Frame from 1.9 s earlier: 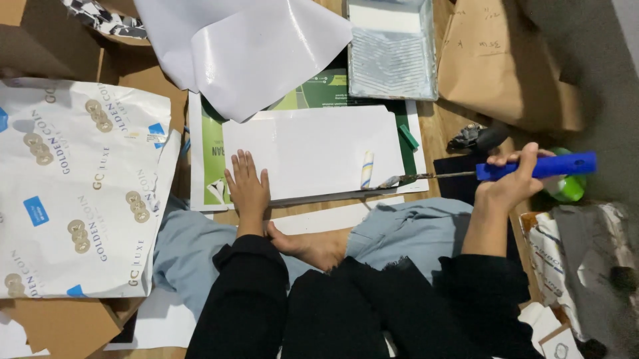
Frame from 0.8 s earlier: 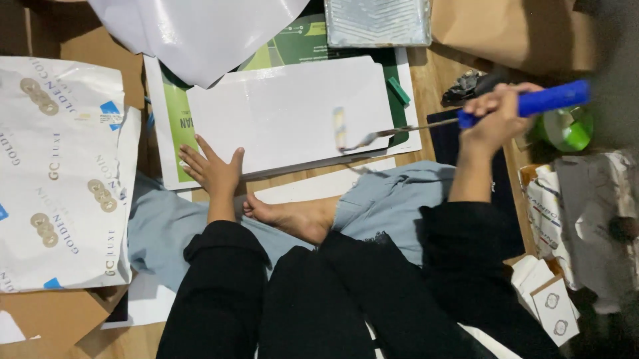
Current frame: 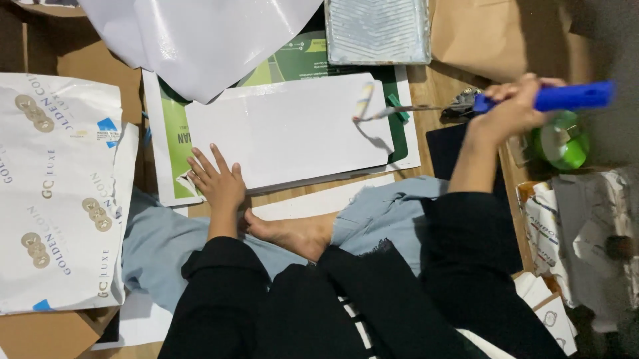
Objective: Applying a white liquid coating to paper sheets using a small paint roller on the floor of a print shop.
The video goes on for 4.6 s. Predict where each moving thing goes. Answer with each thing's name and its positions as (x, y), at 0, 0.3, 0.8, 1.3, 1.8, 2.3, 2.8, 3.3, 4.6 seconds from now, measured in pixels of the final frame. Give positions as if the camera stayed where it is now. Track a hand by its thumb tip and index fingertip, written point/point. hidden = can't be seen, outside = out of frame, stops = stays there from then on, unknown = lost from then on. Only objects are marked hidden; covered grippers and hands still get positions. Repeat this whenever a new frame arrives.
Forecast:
small paint roller with blue handle: (469, 105) (489, 89) (506, 88) (450, 136) (449, 164) (354, 154) (285, 139) (292, 105) (273, 90)
left hand: (235, 164)/(209, 146) (236, 164)/(210, 146) (269, 162)/(249, 139) (286, 180)/(279, 177) (262, 184)/(257, 180) (191, 168)/(194, 165) (124, 169)/(156, 158) (137, 168)/(164, 152) (174, 149)/(177, 154)
right hand: (531, 77)/(544, 80) (546, 53)/(576, 51) (565, 60)/(580, 60) (493, 109)/(513, 110) (498, 137)/(504, 156) (392, 114)/(399, 120) (313, 92)/(320, 103) (321, 55)/(334, 56) (304, 44)/(315, 46)

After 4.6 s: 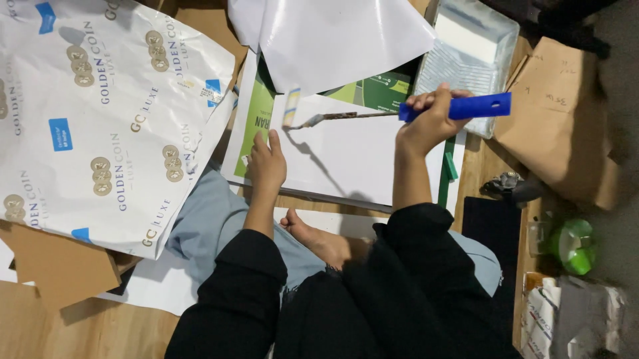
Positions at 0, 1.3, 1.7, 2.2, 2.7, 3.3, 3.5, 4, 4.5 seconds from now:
small paint roller with blue handle: (393, 114) (386, 107) (435, 111) (372, 101) (402, 167) (388, 179) (389, 157) (403, 206) (425, 210)
left hand: (271, 130)/(261, 134) (266, 130)/(258, 132) (264, 129)/(259, 136) (263, 131)/(256, 138) (258, 127)/(260, 134) (257, 129)/(258, 134) (257, 134)/(258, 139) stops
right hand: (443, 88)/(454, 93) (435, 74)/(448, 81) (495, 72)/(503, 80) (425, 71)/(431, 80) (433, 191)/(440, 180) (414, 221)/(420, 223) (411, 193)/(417, 194) (430, 249)/(431, 251) (436, 256)/(435, 264)

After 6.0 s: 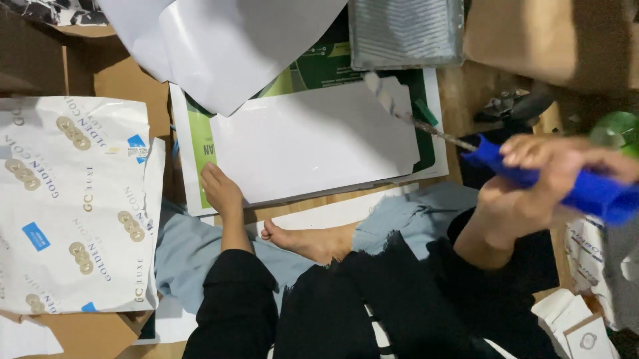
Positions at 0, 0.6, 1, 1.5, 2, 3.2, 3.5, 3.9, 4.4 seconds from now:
small paint roller with blue handle: (465, 147) (372, 164) (497, 171) (557, 183) (499, 171) (301, 158) (383, 162) (374, 184) (409, 189)
left hand: (209, 167)/(212, 165) (209, 168)/(215, 164) (210, 165)/(218, 166) (207, 169)/(222, 165) (218, 172)/(212, 164) (186, 191)/(210, 184) (194, 187)/(206, 180) (221, 179)/(219, 171) (224, 181)/(219, 174)
right hand: (550, 151)/(576, 154) (415, 147)/(422, 152) (552, 160)/(567, 166) (625, 171)/(631, 180) (552, 154)/(560, 162) (329, 113)/(342, 120) (418, 126)/(438, 124) (411, 160)/(423, 167) (450, 165)/(461, 173)

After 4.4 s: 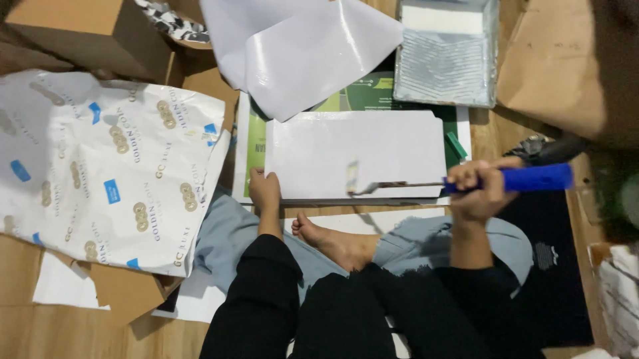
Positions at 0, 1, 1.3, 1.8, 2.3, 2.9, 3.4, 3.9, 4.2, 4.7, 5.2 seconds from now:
small paint roller with blue handle: (438, 184) (475, 185) (481, 171) (410, 157) (474, 119) (467, 119) (472, 114) (486, 141) (335, 164) (309, 154) (314, 161)
right hand: (476, 166)/(485, 172) (530, 174)/(536, 179) (531, 150)/(542, 154) (453, 142)/(447, 148) (512, 147)/(497, 147) (501, 148)/(477, 148) (505, 146)/(501, 147) (562, 164)/(542, 161) (342, 198)/(350, 200) (310, 186)/(317, 190) (310, 188)/(315, 195)

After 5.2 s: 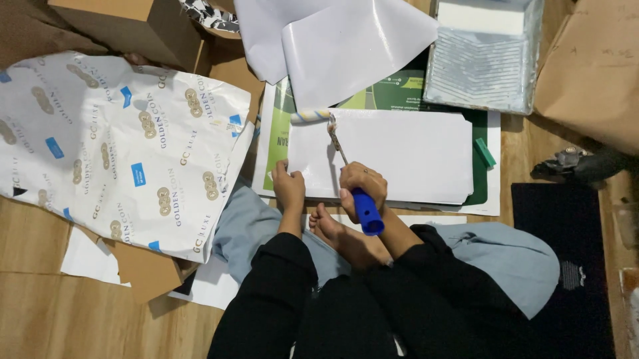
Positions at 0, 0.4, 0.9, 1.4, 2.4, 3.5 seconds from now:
small paint roller with blue handle: (345, 162) (351, 160) (423, 164) (513, 159) (523, 143) (516, 132)
white paper sheet with notched corners: (379, 157) (381, 154) (378, 154) (374, 157) (379, 153) (386, 142)
left hand: (292, 176)/(286, 164) (292, 175)/(287, 163) (290, 175)/(286, 162) (291, 177)/(285, 166) (287, 164)/(287, 163) (311, 103)/(304, 106)
right hand: (340, 189)/(344, 196) (335, 181)/(337, 190) (414, 175)/(418, 181) (531, 168)/(533, 180) (591, 195)/(554, 183) (573, 175)/(531, 167)

